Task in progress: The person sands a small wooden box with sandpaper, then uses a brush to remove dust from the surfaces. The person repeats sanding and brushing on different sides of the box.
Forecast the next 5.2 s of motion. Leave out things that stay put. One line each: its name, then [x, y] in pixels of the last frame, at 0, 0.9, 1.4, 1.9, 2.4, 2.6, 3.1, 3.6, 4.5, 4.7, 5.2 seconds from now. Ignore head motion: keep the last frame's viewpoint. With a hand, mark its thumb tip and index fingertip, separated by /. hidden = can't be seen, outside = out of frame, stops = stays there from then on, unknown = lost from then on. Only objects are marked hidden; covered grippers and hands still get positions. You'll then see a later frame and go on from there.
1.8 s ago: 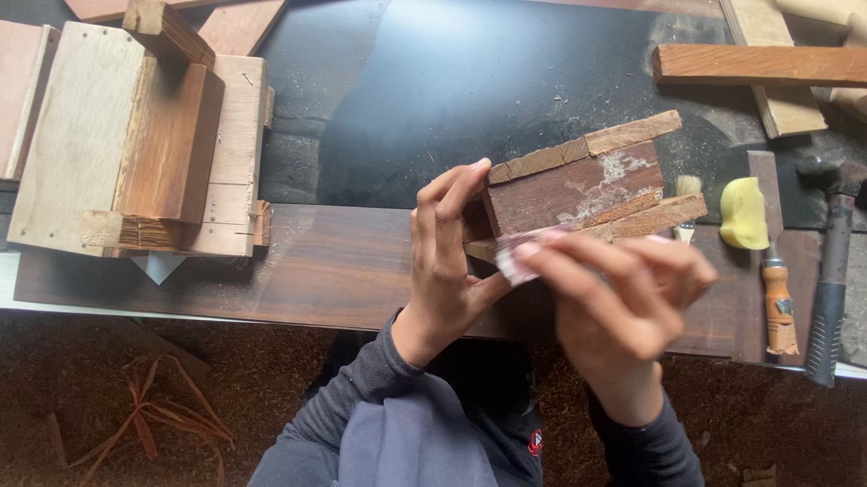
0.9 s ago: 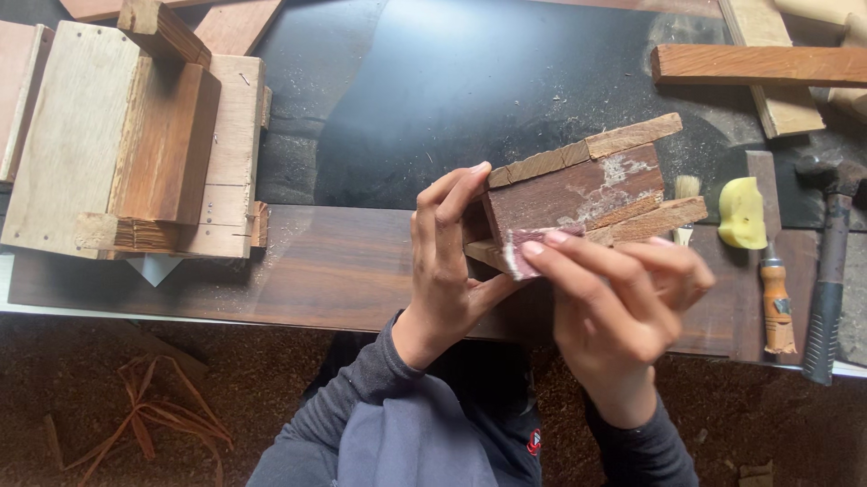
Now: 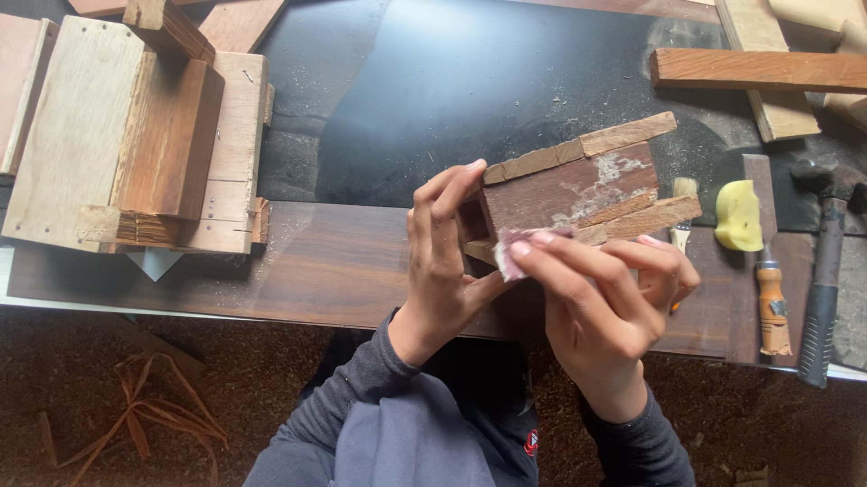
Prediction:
piece of maroon sandpaper: [524, 252] [539, 245] [508, 258] [537, 246] [498, 267] [502, 264] [546, 235] [543, 236] [540, 234] [541, 236] [585, 218]
left hand: [541, 254]/[472, 169] [537, 262]/[475, 172] [539, 255]/[475, 170] [538, 261]/[475, 170] [537, 253]/[474, 167] [537, 251]/[471, 172] [523, 269]/[493, 211] [506, 253]/[498, 253] [497, 251]/[488, 246] [503, 244]/[493, 244] [513, 265]/[486, 152]
right hand: [545, 264]/[528, 256] [552, 247]/[536, 240] [539, 266]/[521, 251] [553, 248]/[534, 243] [519, 267]/[508, 263] [528, 263]/[510, 260] [569, 240]/[552, 234] [570, 244]/[545, 234] [565, 244]/[542, 233] [565, 242]/[544, 233] [602, 212]/[585, 208]

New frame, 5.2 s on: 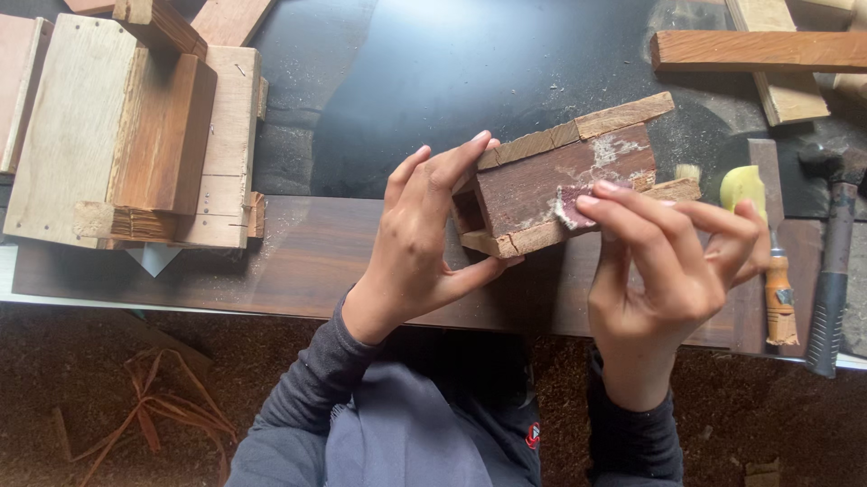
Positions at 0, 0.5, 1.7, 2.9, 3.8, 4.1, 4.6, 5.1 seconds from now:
piece of maroon sandpaper: [581, 206] [565, 232] [603, 149] [609, 141] [610, 135] [613, 135] [609, 122] [607, 129]
right hand: [599, 200]/[581, 195] [582, 227]/[580, 226] [657, 167]/[629, 157] [626, 170]/[628, 159] [657, 162]/[638, 156] [646, 140]/[628, 141] [624, 120]/[615, 125] [627, 128]/[614, 133]

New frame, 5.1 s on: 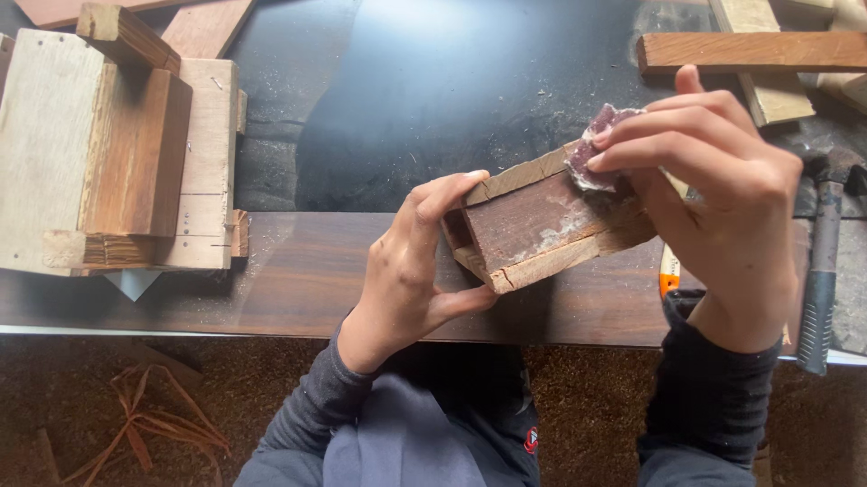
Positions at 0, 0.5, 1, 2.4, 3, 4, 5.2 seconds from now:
small wooden box: [553, 212] [548, 209] [548, 209] [554, 212] [552, 213] [572, 223] [558, 180]
piece of maroon sandpaper: [599, 149] [611, 132] [617, 121] [590, 181] [633, 122] [711, 168] [704, 174]
left hand: [502, 287]/[469, 178] [501, 286]/[464, 178] [503, 286]/[462, 179] [497, 290]/[466, 183] [500, 289]/[465, 182] [507, 288]/[500, 203] [504, 248]/[480, 134]
right hand: [619, 147]/[606, 153] [622, 128]/[607, 146] [625, 136]/[614, 140] [612, 183]/[610, 190] [664, 123]/[650, 122] [709, 183]/[715, 175] [713, 190]/[721, 177]

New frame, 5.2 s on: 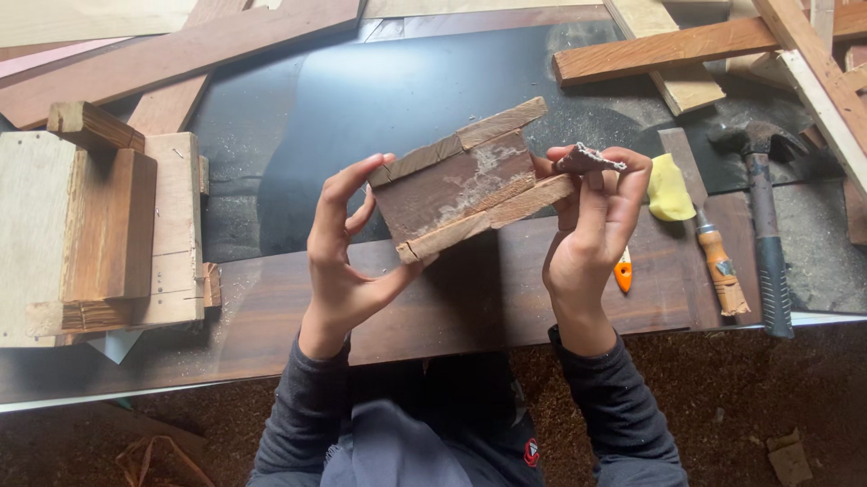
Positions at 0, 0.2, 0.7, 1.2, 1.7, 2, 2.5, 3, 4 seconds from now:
small wooden box: [458, 185] [460, 178] [459, 180] [456, 178] [456, 178] [440, 186] [460, 215] [447, 187] [440, 202]
piece of maroon sandpaper: [587, 161] [582, 157] [574, 161] [573, 207] [603, 161] [552, 132] [559, 146] [547, 172] [517, 188]
left hand: [429, 253]/[379, 158] [431, 240]/[369, 135] [447, 241]/[431, 174] [571, 280]/[600, 254] [392, 226]/[360, 197] [374, 205]/[363, 157] [388, 228]/[387, 174] [399, 235]/[398, 209] [403, 225]/[372, 190]
right hand: [596, 173]/[601, 160] [593, 167]/[592, 161] [581, 170]/[588, 156] [585, 218]/[589, 207] [617, 162]/[611, 153] [567, 134]/[559, 128] [565, 158]/[563, 151] [558, 176]/[554, 166] [526, 192]/[521, 190]

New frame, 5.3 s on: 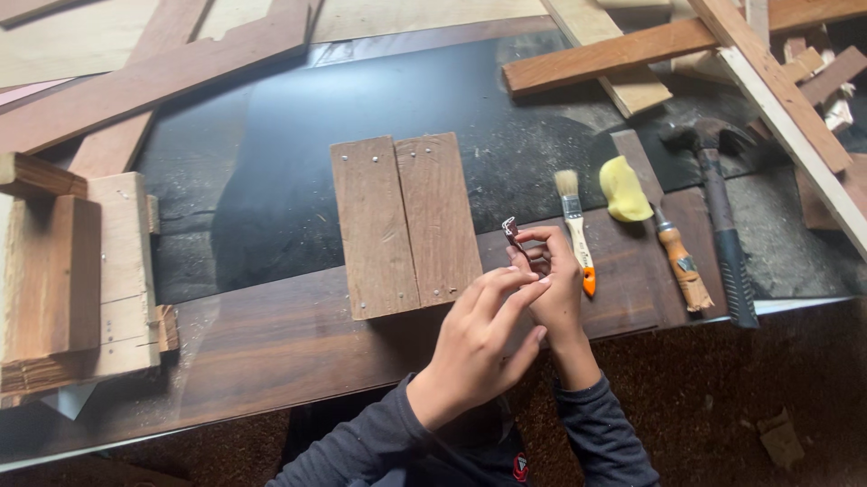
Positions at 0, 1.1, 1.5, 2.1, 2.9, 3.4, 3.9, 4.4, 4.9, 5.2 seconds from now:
small wooden box: [405, 225] [405, 225] [405, 225] [405, 225] [405, 225] [414, 230] [425, 216] [421, 163] [412, 162] [411, 162]
piece of maroon sandpaper: [513, 237] [603, 239] [606, 236] [611, 252] stops
paintbrush with orange-tipped handle: [576, 231] [576, 231] [576, 231] [575, 231] [547, 237] [509, 241] [551, 180] [485, 179] [528, 117] [549, 119]
left hand: [537, 332]/[540, 281] [597, 307]/[587, 248] [598, 304]/[587, 252] [594, 317]/[589, 261] [447, 333]/[431, 262] [408, 324]/[379, 261] [408, 259]/[387, 213] [375, 238]/[347, 166] stops
right hand: [510, 249]/[519, 237] [598, 253]/[610, 242] [585, 263]/[600, 246] [583, 267]/[598, 248] [593, 251]/[586, 239] [559, 247]/[542, 241] [612, 217]/[594, 201] [546, 193]/[531, 174] [566, 168]/[566, 139] [590, 175]/[593, 144]

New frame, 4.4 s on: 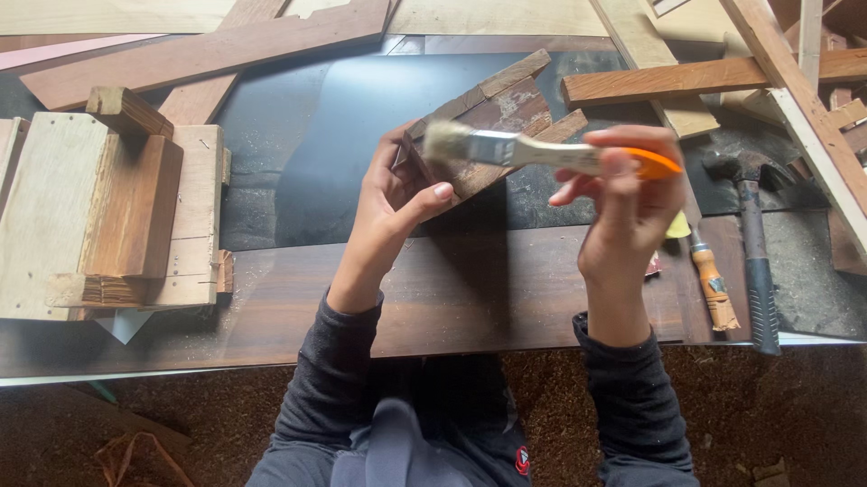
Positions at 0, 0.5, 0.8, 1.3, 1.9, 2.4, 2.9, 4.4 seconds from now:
small wooden box: [490, 133] [482, 132] [481, 131] [482, 134] [481, 133] [478, 131] [479, 131] [476, 121]
paintbrush with orange-tipped handle: [549, 153] [599, 98] [618, 102] [610, 134] [647, 113] [574, 157] [651, 112] [572, 150]
left hand: [444, 188]/[425, 125] [443, 187]/[419, 129] [441, 186]/[418, 130] [442, 189]/[420, 129] [439, 184]/[420, 133] [437, 186]/[420, 134] [436, 184]/[418, 130] [429, 164]/[413, 116]
right hand: [613, 160]/[598, 146] [638, 136]/[637, 115] [659, 146]/[662, 123] [694, 122]/[677, 110] [711, 120]/[692, 111] [667, 134]/[644, 135] [705, 134]/[691, 116] [658, 153]/[637, 148]

